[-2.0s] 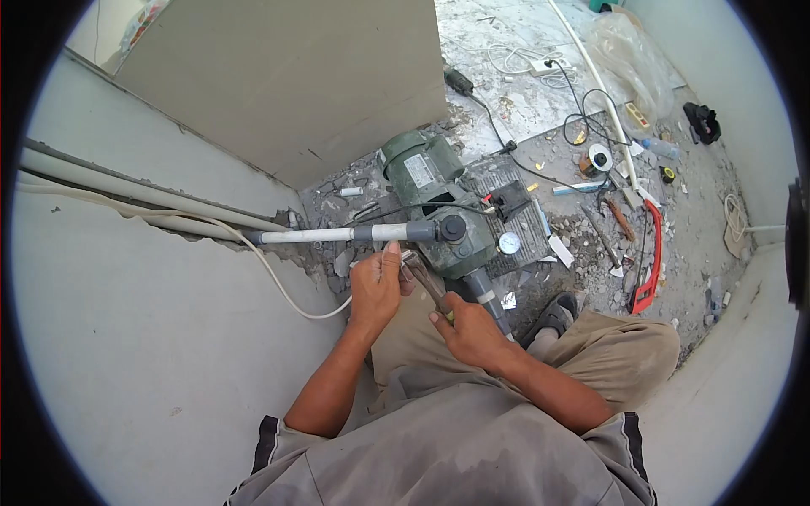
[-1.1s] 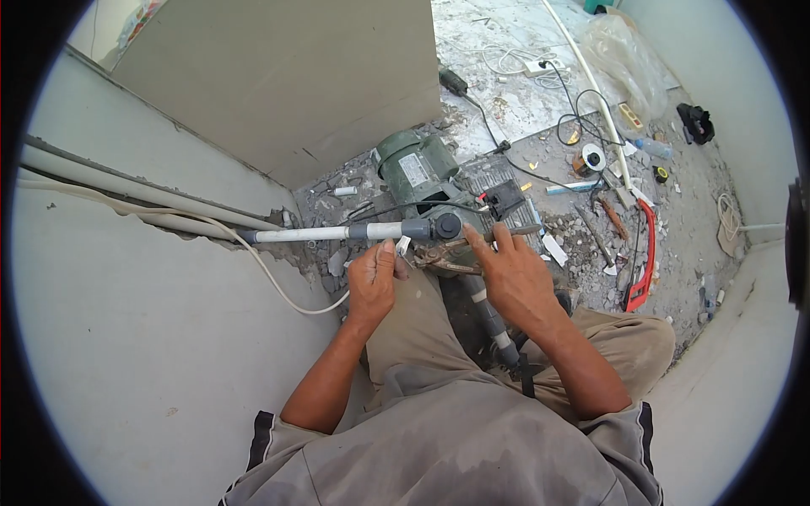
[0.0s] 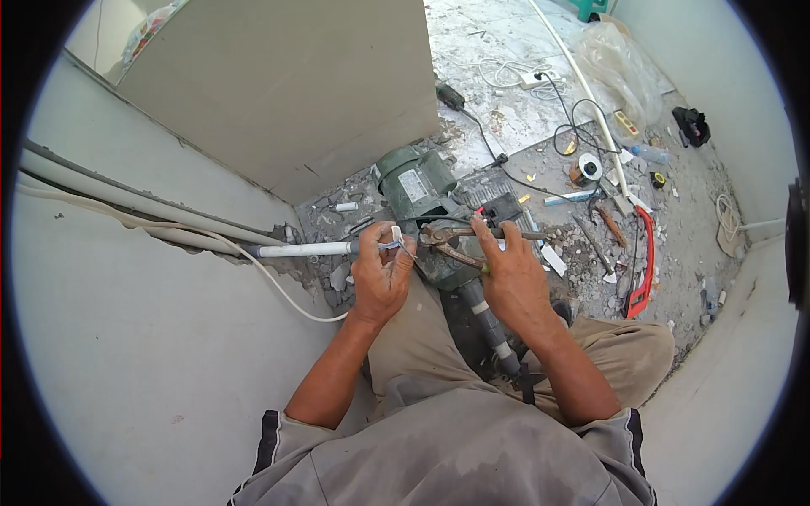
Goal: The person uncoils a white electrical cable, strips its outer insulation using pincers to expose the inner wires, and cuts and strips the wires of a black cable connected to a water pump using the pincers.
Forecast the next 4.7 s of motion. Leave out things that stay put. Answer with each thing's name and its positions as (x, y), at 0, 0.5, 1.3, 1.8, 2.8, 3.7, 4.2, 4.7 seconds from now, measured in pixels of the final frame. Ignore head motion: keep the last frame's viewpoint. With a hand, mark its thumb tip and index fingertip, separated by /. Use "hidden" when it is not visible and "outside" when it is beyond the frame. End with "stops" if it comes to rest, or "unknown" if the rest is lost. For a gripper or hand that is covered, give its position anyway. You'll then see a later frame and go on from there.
rusty metal pincers: (466, 244) (454, 254) (472, 231) (474, 238) (483, 225) (472, 256) (463, 253) (463, 271)
left hand: (412, 244)/(397, 229) (409, 252)/(397, 234) (407, 228)/(422, 232) (413, 226)/(422, 236) (431, 221)/(430, 236) (422, 230)/(421, 249) (413, 222)/(401, 248) (413, 239)/(421, 266)
right hand: (493, 266)/(480, 220) (481, 272)/(469, 231) (504, 244)/(488, 197) (500, 243)/(501, 222) (508, 231)/(503, 194) (489, 270)/(497, 257) (488, 265)/(491, 257) (468, 289)/(483, 276)

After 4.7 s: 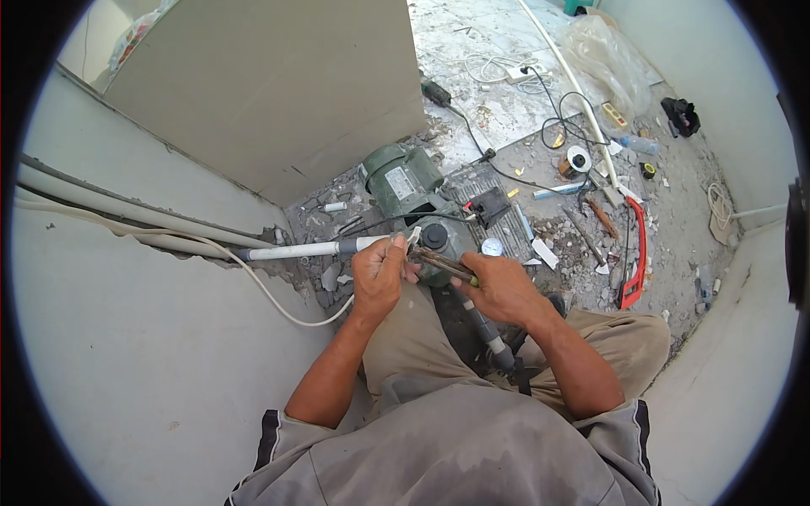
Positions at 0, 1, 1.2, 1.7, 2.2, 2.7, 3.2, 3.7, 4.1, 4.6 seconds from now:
white electrical cable: (257, 281) (252, 279) (250, 279) (248, 276) (250, 276) (263, 274) (273, 272) (264, 278) (262, 279) (292, 279)
rusty metal pincers: (452, 267) (449, 300) (445, 298) (459, 272) (476, 244) (512, 249) (529, 251) (505, 237) (492, 251) (537, 259)
left hand: (400, 237)/(408, 263) (393, 241)/(405, 276) (388, 241)/(399, 276) (398, 236)/(408, 265) (425, 255)/(415, 279) (451, 271)/(446, 298) (473, 270)/(466, 299) (450, 227)/(452, 213) (418, 214)/(449, 215) (488, 250)/(516, 270)
right hand: (457, 285)/(472, 271) (441, 311)/(435, 321) (441, 311)/(432, 325) (459, 288)/(462, 276) (506, 258)/(488, 221) (532, 246)/(536, 230) (538, 251)/(545, 237) (509, 250)/(522, 254) (496, 267)/(509, 269) (543, 273)/(545, 254)

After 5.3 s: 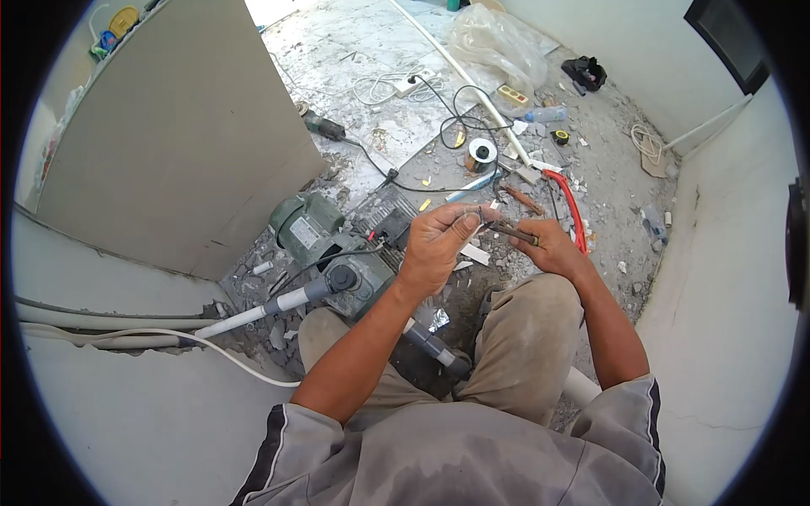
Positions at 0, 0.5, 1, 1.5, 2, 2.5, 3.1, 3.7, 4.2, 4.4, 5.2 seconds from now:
white electrical cable: (218, 349) (217, 262) (224, 278) (240, 291) (240, 306) (248, 284) (255, 294) (230, 287) (231, 298) (226, 310) (221, 287)
rusty metal pincers: (514, 233) (531, 231) (526, 240) (523, 237) (525, 236) (530, 245) (531, 247) (529, 245) (510, 181) (498, 194) (549, 226)
left hand: (474, 213)/(489, 210) (489, 209)/(503, 217) (482, 226)/(495, 233) (489, 223)/(496, 216) (499, 214)/(509, 213) (482, 239)/(495, 253) (454, 256)/(464, 278) (379, 296)/(393, 315) (416, 258)/(406, 203) (417, 246)/(405, 204) (430, 237)/(459, 276)
right hand: (510, 245)/(522, 246) (529, 230)/(530, 218) (523, 238)/(529, 227) (526, 248)/(529, 236) (523, 246)/(525, 238) (527, 246)/(532, 233) (532, 249)/(537, 233) (531, 245)/(537, 236) (511, 197)/(526, 204) (492, 208)/(509, 223) (552, 227)/(550, 212)

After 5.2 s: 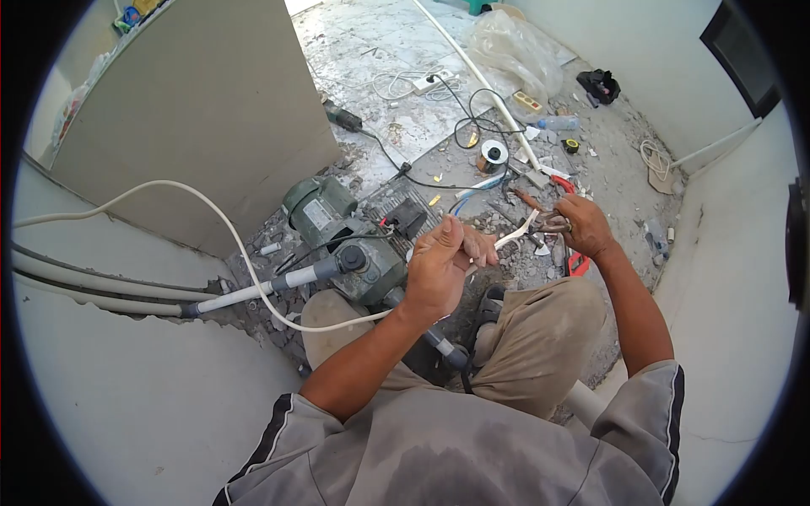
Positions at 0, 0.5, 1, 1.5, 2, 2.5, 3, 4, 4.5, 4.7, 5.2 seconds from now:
white electrical cable: (240, 247) (254, 242) (246, 268) (215, 293) (226, 260) (230, 232) (239, 263) (205, 294) (216, 275) (209, 295) (195, 296)
rusty metal pincers: (554, 223) (546, 247) (532, 183) (499, 219) (486, 209) (479, 220) (479, 234) (518, 257) stops
left hand: (445, 216)/(469, 255) (406, 273)/(412, 318) (437, 222)/(430, 201) (403, 210)/(411, 217) (433, 233)/(435, 237) (438, 239)/(433, 239) (437, 234)/(440, 236) (414, 245)/(415, 240) (402, 272)/(401, 279) (402, 275)/(397, 286) (382, 297)/(380, 294)
right hand: (557, 224)/(556, 210) (555, 241)/(556, 230) (530, 194)/(539, 203) (508, 236)/(509, 227) (503, 210)/(492, 174) (509, 215)/(493, 188) (506, 235)/(506, 223) (509, 204)/(520, 183) (416, 246)/(415, 256) (414, 248)/(410, 259) (408, 258)/(410, 238)

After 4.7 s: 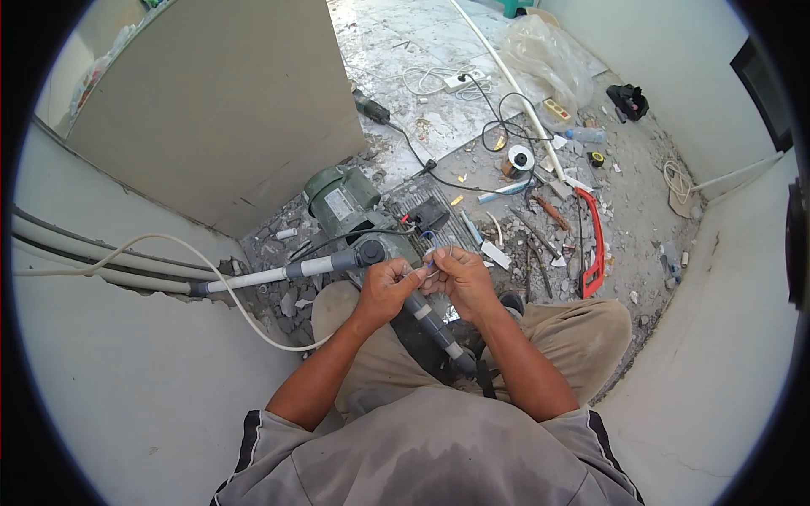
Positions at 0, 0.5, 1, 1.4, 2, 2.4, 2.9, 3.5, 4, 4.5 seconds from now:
white electrical cable: (221, 278) (207, 278) (214, 274) (199, 255) (185, 247) (196, 265) (208, 280) (223, 277) (228, 260) (231, 253)
left hand: (422, 276)/(415, 286) (399, 296)/(397, 292) (384, 294)/(381, 294) (382, 308)/(383, 303) (368, 318)/(366, 314) (370, 301)/(368, 304) (378, 284)/(378, 292) (406, 282)/(410, 280) (380, 279)/(388, 282) (374, 266)/(379, 265)
right hand: (438, 250)/(432, 260) (431, 259)/(435, 239) (432, 259)/(430, 254) (418, 286)/(414, 271) (411, 295)/(427, 287) (422, 248)/(426, 249) (429, 264)/(424, 268) (469, 214)/(465, 222) (528, 265)/(539, 263) (524, 270)/(530, 270)

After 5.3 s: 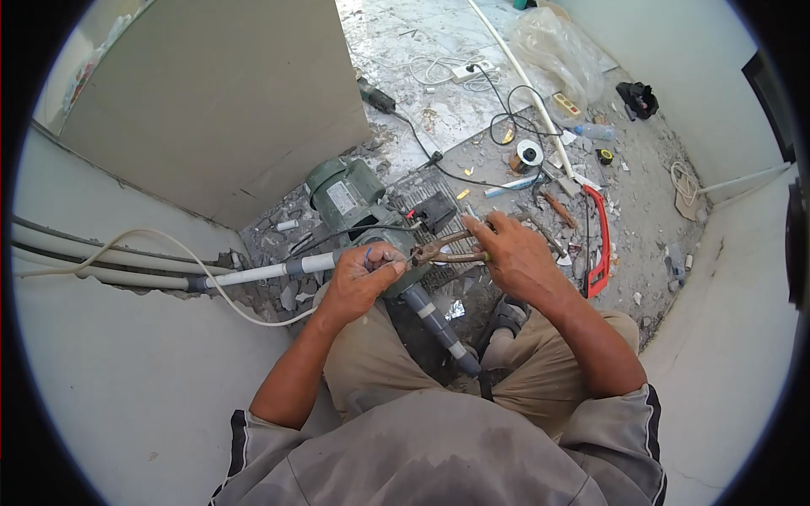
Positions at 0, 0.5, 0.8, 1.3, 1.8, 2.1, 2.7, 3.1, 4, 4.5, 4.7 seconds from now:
white electrical cable: (205, 269) (211, 272) (237, 256) (207, 268) (211, 262) (212, 262) (215, 265) (226, 268) (183, 257) (189, 269) (191, 269)
rusty metal pincers: (458, 248) (463, 260) (510, 254) (572, 188) (477, 233) (479, 239) (474, 248) (496, 251) (546, 239) (521, 262) (521, 262)
left hand: (399, 265)/(402, 269) (412, 279)/(412, 285) (464, 294)/(466, 302) (403, 251)/(411, 253) (411, 254)/(424, 255) (417, 259)/(430, 258) (421, 266)/(428, 275) (450, 291)/(454, 303) (360, 283)/(369, 276) (363, 297)/(367, 293) (374, 314)/(375, 311)
right hand: (486, 252)/(471, 220) (494, 248)/(497, 234) (531, 224)/(532, 211) (565, 199)/(564, 176) (509, 234)/(502, 205) (507, 238)/(501, 213) (502, 240)/(502, 229) (510, 239)/(514, 223) (555, 256)/(567, 245) (409, 232)/(408, 220) (401, 235)/(402, 224)

